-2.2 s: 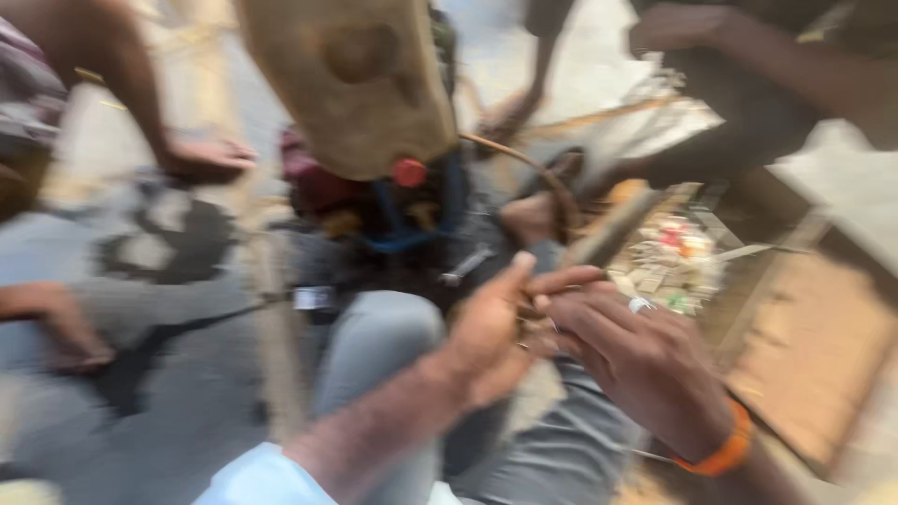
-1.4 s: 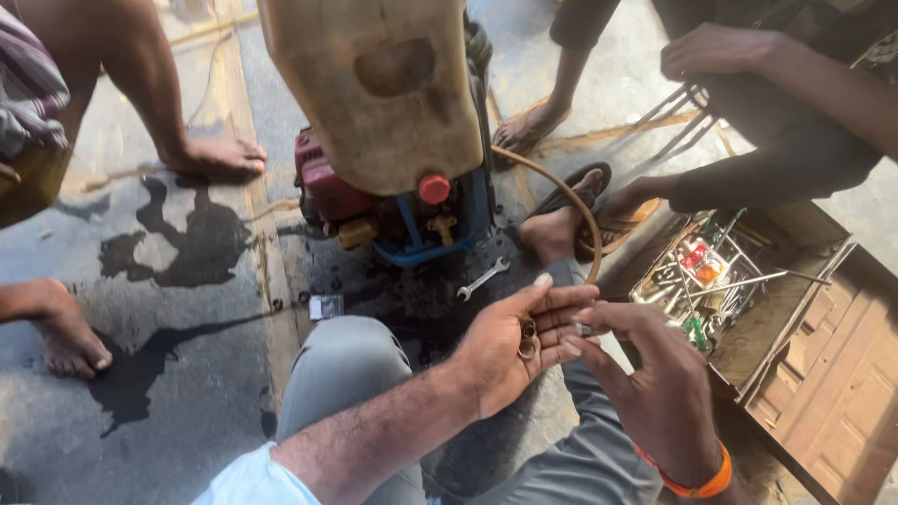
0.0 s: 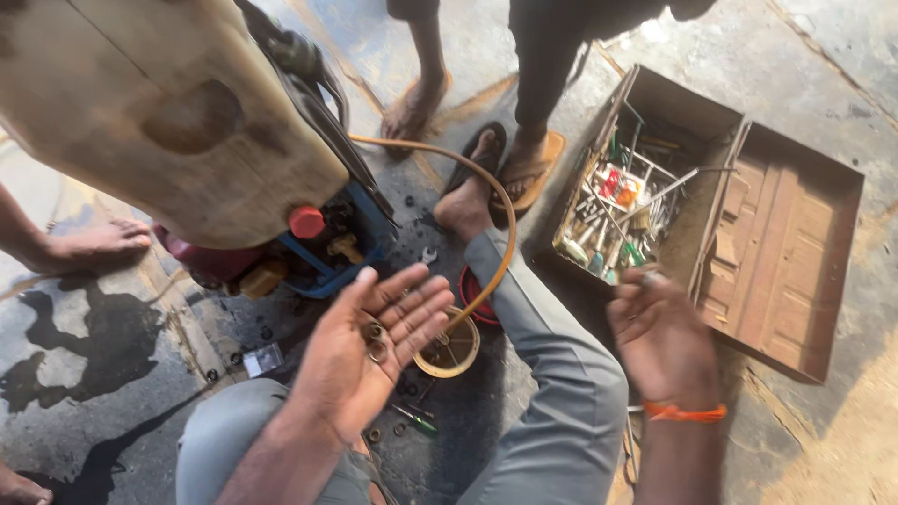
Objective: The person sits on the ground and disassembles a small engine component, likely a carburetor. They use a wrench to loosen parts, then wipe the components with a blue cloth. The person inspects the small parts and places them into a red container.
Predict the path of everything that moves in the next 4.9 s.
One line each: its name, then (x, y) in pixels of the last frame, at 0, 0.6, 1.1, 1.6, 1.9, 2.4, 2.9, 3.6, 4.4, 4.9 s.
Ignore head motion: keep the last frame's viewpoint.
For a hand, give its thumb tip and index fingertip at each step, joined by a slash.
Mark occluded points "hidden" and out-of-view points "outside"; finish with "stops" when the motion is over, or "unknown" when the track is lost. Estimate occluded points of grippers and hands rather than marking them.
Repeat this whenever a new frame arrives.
bunch of small metal rings and valve parts: (375, 341) (423, 340) (437, 323) (422, 330) (410, 335) (420, 357) (429, 357) (427, 356) (403, 349) (400, 333)
left hand: (365, 270)/(423, 273) (425, 264)/(468, 284) (441, 257)/(476, 273) (412, 261)/(465, 273) (400, 264)/(458, 276) (374, 277)/(466, 289) (379, 287)/(470, 296) (379, 291)/(464, 308) (398, 302)/(431, 300) (400, 298)/(419, 284)
right hand: (661, 275)/(651, 268) (412, 393)/(418, 372) (397, 413)/(397, 404) (474, 356)/(463, 352) (465, 358)/(464, 360) (507, 347)/(510, 329) (430, 359)/(429, 338) (443, 345)/(443, 323) (472, 309)/(475, 312) (444, 360)/(440, 339)

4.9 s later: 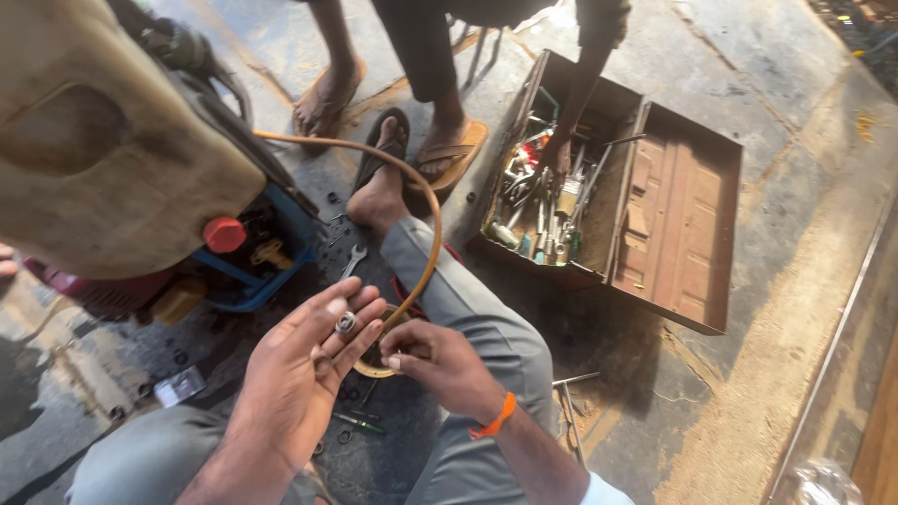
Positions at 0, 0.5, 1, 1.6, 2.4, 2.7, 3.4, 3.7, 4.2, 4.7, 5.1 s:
bunch of small metal rings and valve parts: (337, 338) (339, 347) (356, 359) (373, 376) (369, 363) (353, 356) (346, 354) (358, 351) (361, 350) (359, 343) (375, 356)
left hand: (332, 303)/(353, 284) (311, 296)/(354, 288) (331, 303)/(381, 303) (377, 319)/(415, 335) (368, 322)/(390, 318) (355, 321)/(376, 319) (344, 315)/(363, 314) (351, 311)/(371, 302) (361, 308)/(385, 299) (357, 311)/(377, 302) (339, 308)/(398, 312)
right hand: (391, 358)/(385, 336) (383, 433)/(402, 390) (384, 434)/(432, 351) (396, 353)/(433, 293) (399, 360)/(395, 336) (411, 359)/(419, 340) (428, 350)/(420, 335) (401, 350)/(402, 337) (384, 352)/(384, 332) (395, 348)/(392, 336) (380, 372)/(382, 347)

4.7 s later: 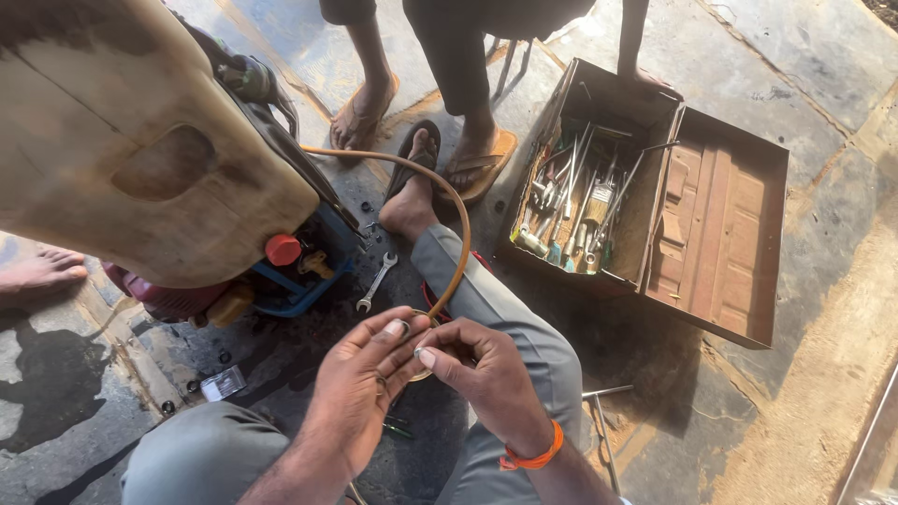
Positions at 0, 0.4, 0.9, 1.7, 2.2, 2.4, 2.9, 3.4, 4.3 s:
bunch of small metal rings and valve parts: (391, 353) (406, 367) (389, 370) (247, 362) hidden hidden hidden (65, 251) hidden
yellow round strainer with hose: (421, 348) (421, 348) (421, 348) (421, 348) (421, 348) (376, 339) (355, 347) (364, 336) (381, 336)
red round plastic lid: (452, 281) (452, 281) (452, 281) (452, 281) (452, 281) (452, 281) (452, 281) (452, 281) (544, 262)
left hand: (391, 322)/(409, 313) (373, 319)/(429, 324) (357, 322)/(409, 329) (228, 304)/(244, 354) (167, 304)/(196, 351) (155, 268)/(180, 321) outside/(17, 256) (66, 179)/(64, 238) (221, 201)/(219, 251)
right hand: (427, 359)/(424, 347) (413, 383)/(414, 358) (503, 297)/(498, 281) (409, 350)/(426, 318) (413, 291)/(409, 278) (394, 285)/(386, 282) (335, 338)/(359, 297) (387, 312)/(395, 294) (554, 289)/(550, 293)

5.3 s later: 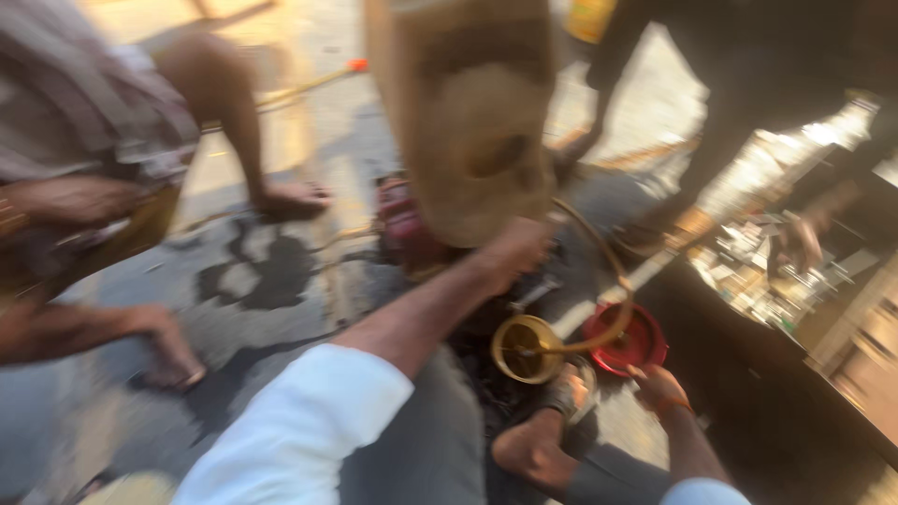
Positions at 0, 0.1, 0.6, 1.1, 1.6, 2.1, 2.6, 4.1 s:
red round plastic lid: (626, 341) (630, 334) (641, 324) stops
brown metal toolbox with tools: (800, 274) (800, 274) (800, 274) (800, 274) (800, 274) (843, 245) (844, 251) outside
left hand: (562, 221)/(546, 247) (588, 227)/(575, 258) (567, 233)/(585, 234) (545, 209)/(525, 243) (535, 192)/(515, 224) (532, 180)/(513, 211) (552, 173)/(538, 202) (567, 156)/(547, 182)
right hand: (622, 364)/(627, 370) (628, 356)/(631, 363) (599, 368)/(598, 363) (664, 339)/(680, 333) (744, 307)/(735, 312) (747, 302)/(786, 302) (769, 321)/(790, 320) (775, 362)/(794, 382)

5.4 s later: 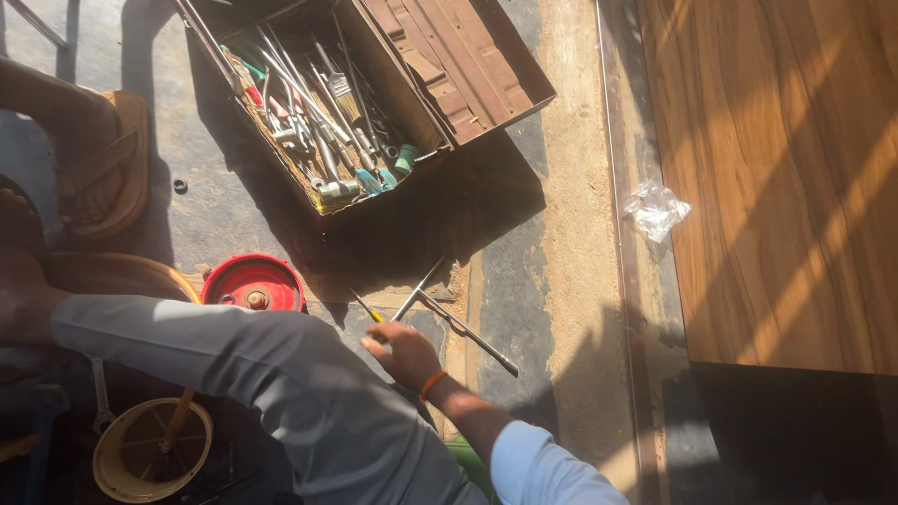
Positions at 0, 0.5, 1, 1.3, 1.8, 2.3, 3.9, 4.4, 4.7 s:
right hand: (363, 339)/(369, 328) (484, 404)/(486, 400) (526, 343)/(522, 343) (528, 303)/(525, 294) outside outside outside (240, 465)/(249, 457) (281, 441)/(280, 432)

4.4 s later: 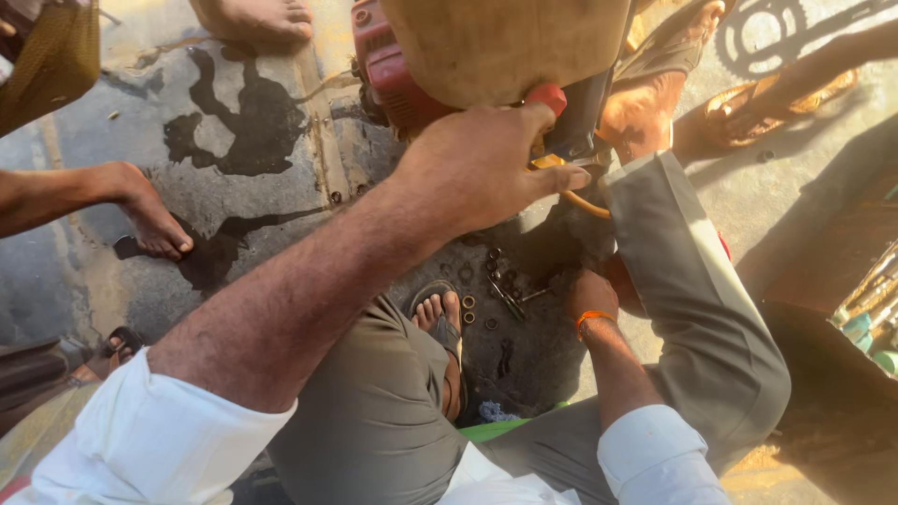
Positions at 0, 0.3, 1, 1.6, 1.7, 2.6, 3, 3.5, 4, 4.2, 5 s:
small round metal valve: hidden hidden hidden (517, 215) (539, 200) (640, 218) (623, 197) (558, 159) (579, 149) (599, 141) (635, 163)
left hand: (584, 183)/(552, 108) (622, 217)/(600, 133) (601, 221)/(589, 143) (583, 182)/(574, 128) (585, 172)/(574, 140) (643, 197)/(627, 212) (618, 188)/(610, 199) (508, 155)/(504, 140) (524, 146)/(521, 136) (541, 142)/(541, 133) (599, 156)/(602, 145)
right hand: (575, 280)/(577, 282) (588, 300)/(590, 295) (557, 292)/(573, 275) (523, 220)/(523, 217) (552, 204)/(544, 197) (661, 225)/(646, 203) (632, 217)/(646, 182) (644, 196)/(664, 173) (671, 183)/(678, 159) (689, 176)/(699, 152) (687, 180)/(693, 143)

